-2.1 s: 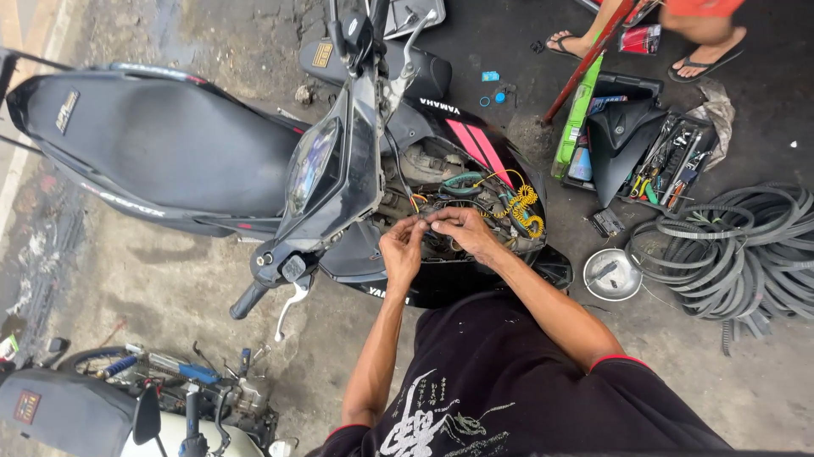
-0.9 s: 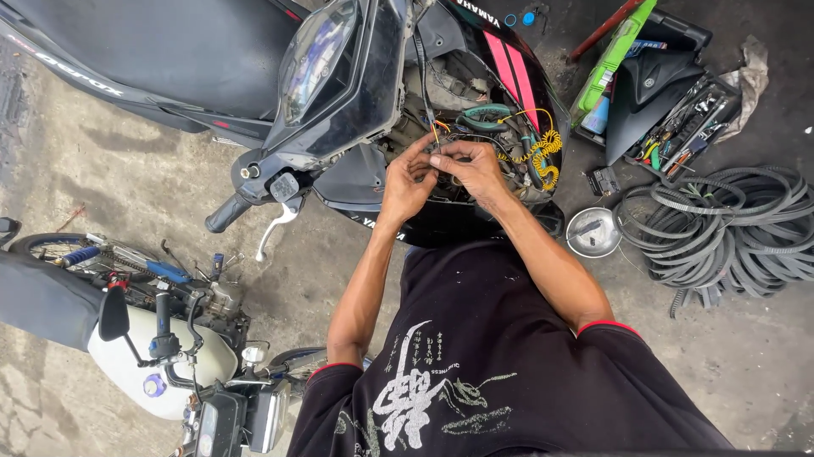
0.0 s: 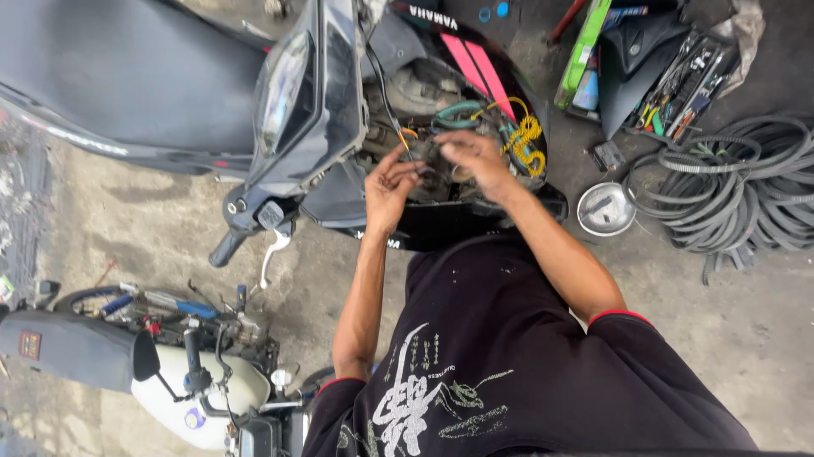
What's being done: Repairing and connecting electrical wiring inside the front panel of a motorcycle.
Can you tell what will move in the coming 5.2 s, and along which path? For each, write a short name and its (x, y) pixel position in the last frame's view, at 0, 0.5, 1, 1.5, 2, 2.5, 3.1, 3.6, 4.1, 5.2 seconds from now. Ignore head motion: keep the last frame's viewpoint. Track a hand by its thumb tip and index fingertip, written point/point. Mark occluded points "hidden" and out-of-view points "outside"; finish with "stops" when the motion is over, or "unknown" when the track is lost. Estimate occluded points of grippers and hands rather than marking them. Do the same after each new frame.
roll of black electrical tape: hidden (527, 131) (528, 148) (512, 129) stops
left hand: (417, 174)/(409, 145) (406, 157)/(406, 160) (401, 174)/(387, 153) (403, 170)/(389, 153) (389, 170)/(384, 151) (397, 148)/(402, 149) (387, 148)/(404, 146) (403, 152)/(408, 150) (414, 163)/(412, 157) (397, 158)/(401, 156)
right hand: (439, 148)/(437, 138) (539, 121)/(533, 101) (527, 146)/(534, 118) (504, 144)/(503, 118) (505, 146)/(515, 114) (510, 142)/(521, 115) (482, 155)/(482, 137) (419, 171)/(418, 163) (427, 170)/(424, 159) (425, 157)/(428, 146)

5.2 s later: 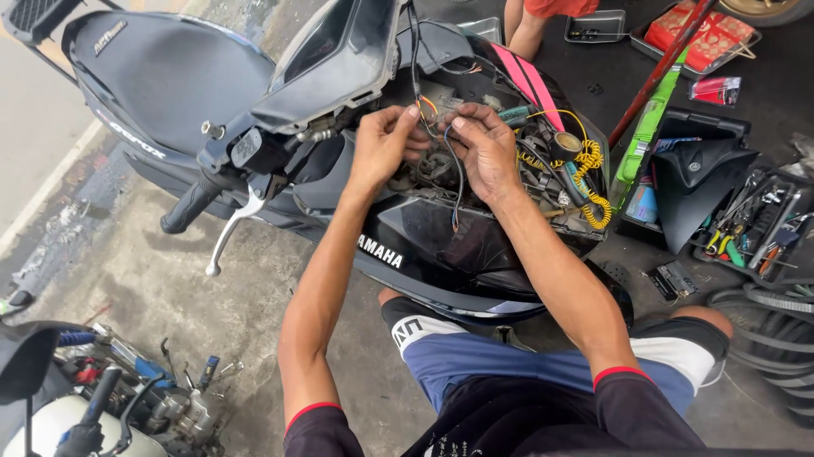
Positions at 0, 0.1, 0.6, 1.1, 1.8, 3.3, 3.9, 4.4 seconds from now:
black cable with orange and yellow leads: (425, 107) (427, 106) (468, 86) (467, 75) stops
black wire with blue lead: (452, 145) (462, 138) (498, 89) (488, 91) (482, 88) (492, 94) (487, 91) (492, 86)
left hand: (417, 107)/(424, 119) (413, 103)/(411, 107) (463, 76)/(460, 86) (459, 73)/(466, 71) (460, 73)/(467, 64) (466, 72)/(468, 69) stops
right hand: (454, 121)/(460, 110) (466, 112)/(471, 100) (494, 80)/(503, 61) (497, 85)/(506, 60) (480, 89)/(499, 58) (476, 92)/(496, 65) (493, 75)/(485, 99) (490, 82)/(502, 72)

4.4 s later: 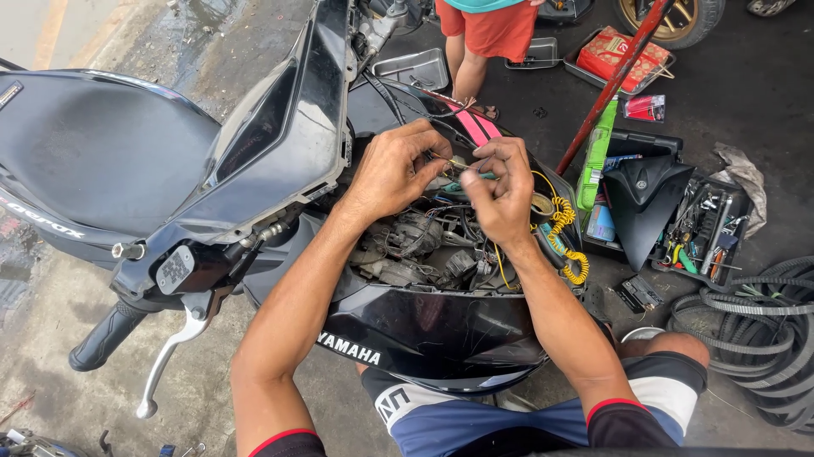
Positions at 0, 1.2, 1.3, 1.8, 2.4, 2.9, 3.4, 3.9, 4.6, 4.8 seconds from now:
black wire with blue lead: (472, 171) (476, 178) (472, 169) (463, 168) (464, 168) (459, 171) (451, 169) (458, 167) (471, 175) (470, 175)
left hand: (445, 162)/(445, 160) (453, 164)/(457, 161) (452, 162)/(456, 160) (451, 164)/(455, 160) (452, 164)/(456, 159) (444, 146)/(449, 139) (441, 168)/(455, 152) (447, 164)/(451, 162) (448, 159)/(451, 160) (443, 162)/(456, 156)
right hand: (470, 169)/(480, 155) (492, 155)/(470, 170) (472, 167)/(476, 156) (474, 161)/(467, 166) (473, 154)/(466, 185) (442, 175)/(456, 159) (458, 164)/(455, 167) (465, 160)/(459, 175) (459, 163)/(460, 158) (460, 163)/(459, 163)

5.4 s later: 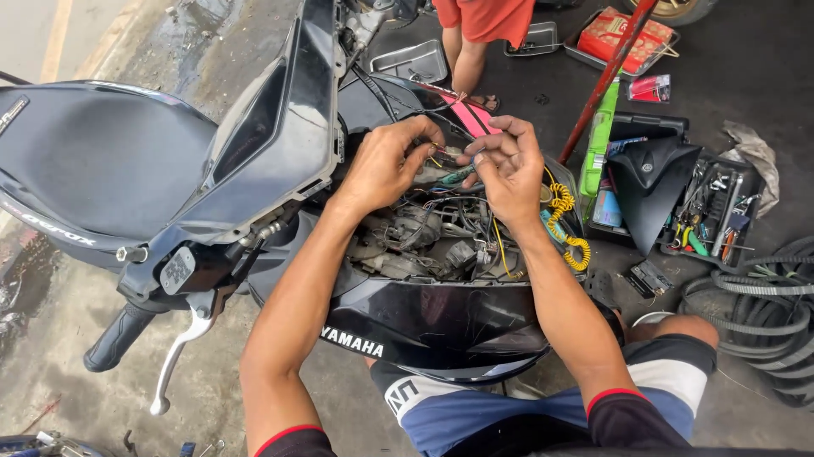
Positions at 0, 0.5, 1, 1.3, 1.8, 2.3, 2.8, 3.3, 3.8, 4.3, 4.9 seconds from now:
black cable with orange and yellow leads: (439, 154) (435, 151) (436, 151) (436, 157) (437, 150) (436, 151) (434, 153) (432, 156) (417, 159) (422, 146) (420, 148)
black wire with blue lead: (472, 161) (461, 157) (458, 159) (459, 168) (460, 162) (458, 162) (461, 158) (466, 154) (464, 154) (463, 157) (476, 189)
left hand: (431, 146)/(442, 141) (438, 160)/(448, 143) (441, 157)/(442, 152) (436, 165)/(436, 156) (428, 154)/(443, 143) (430, 155)/(444, 144) (421, 161)/(447, 135) (423, 132)/(432, 127) (445, 167)/(433, 92) (426, 145)/(431, 134) (424, 147)/(422, 137)
right hand: (479, 156)/(493, 124) (462, 159)/(471, 140) (457, 163)/(458, 154) (461, 166)/(449, 161) (463, 162)/(457, 152) (459, 163)/(453, 154) (461, 160)/(458, 149) (465, 157)/(469, 136) (464, 159)/(471, 138) (460, 158)/(470, 138) (477, 163)/(484, 140)

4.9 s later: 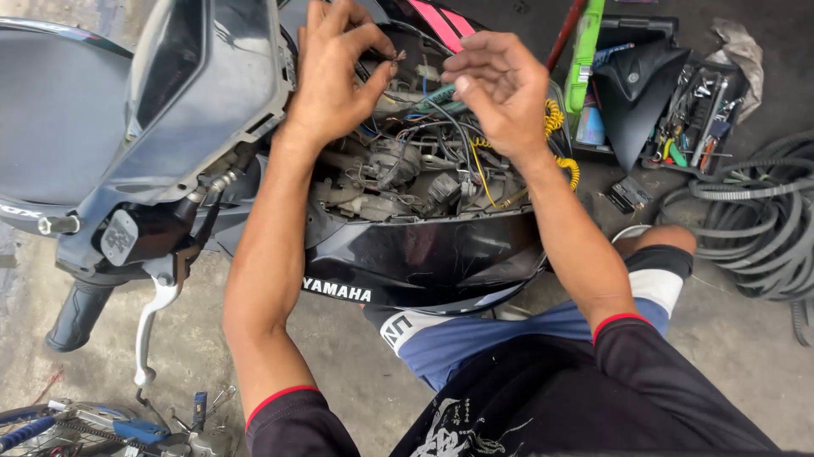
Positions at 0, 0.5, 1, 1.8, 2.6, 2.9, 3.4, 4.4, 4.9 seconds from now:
black cable with orange and yellow leads: (385, 63) (379, 118) (379, 118) (379, 118) (379, 118) (379, 118) (379, 118) hidden hidden
black wire with blue lead: (455, 112) (500, 173) (529, 183) (467, 178) (422, 207) (366, 198) (361, 195) (395, 133) (397, 134)
thin black cable with bare ends: (386, 23) (386, 23) (386, 23) (386, 23) (386, 23) (386, 23) (386, 23) (337, 79) (329, 72)
left hand: (391, 65)/(387, 52) (450, 130)/(458, 115) (456, 161)/(461, 145) (448, 184)/(482, 179) (412, 212)/(408, 209) (356, 201)/(344, 199) (354, 194)/(344, 187) (388, 133)/(387, 122) (384, 134)/(381, 122)
right hand: (455, 79)/(461, 48) (516, 185)/(515, 179) (543, 201)/(544, 194) (480, 182)/(475, 168) (432, 200)/(431, 192) (412, 163)/(410, 152) (376, 141)/(371, 131) (422, 120)/(412, 112) (417, 130)/(412, 119)

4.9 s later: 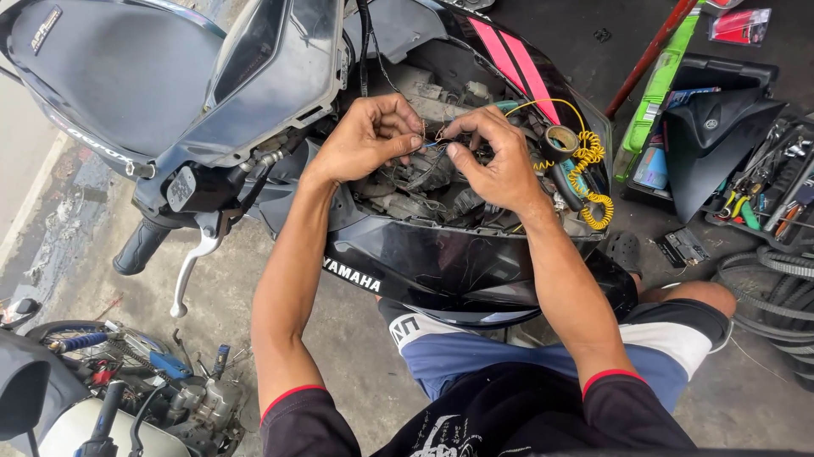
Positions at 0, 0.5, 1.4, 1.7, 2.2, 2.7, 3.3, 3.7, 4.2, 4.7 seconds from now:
black wire with blue lead: (432, 145) (435, 144) (431, 135) (431, 129) (428, 128) (433, 128) (440, 132) (434, 137) stops
thin black cable with bare ends: (388, 79) (392, 80) (398, 69) (394, 58) (395, 54) (395, 49) (402, 64) (399, 71) (406, 68) (408, 65)
left hand: (421, 143)/(421, 131) (433, 154)/(434, 142) (428, 121)/(416, 117) (420, 106)/(411, 84) (408, 101)/(393, 72) (408, 105)/(403, 75) (430, 125)/(434, 123) (428, 137)/(440, 121) (415, 137)/(438, 112) (413, 130)/(436, 116)
right hand: (450, 145)/(447, 134) (433, 146)/(438, 132) (450, 133)/(446, 126) (451, 132)/(447, 127) (454, 130)/(452, 128) (455, 129)/(454, 124) (452, 129)/(451, 125) (446, 136)/(446, 131) (443, 141)/(440, 135) (442, 143)/(442, 142)

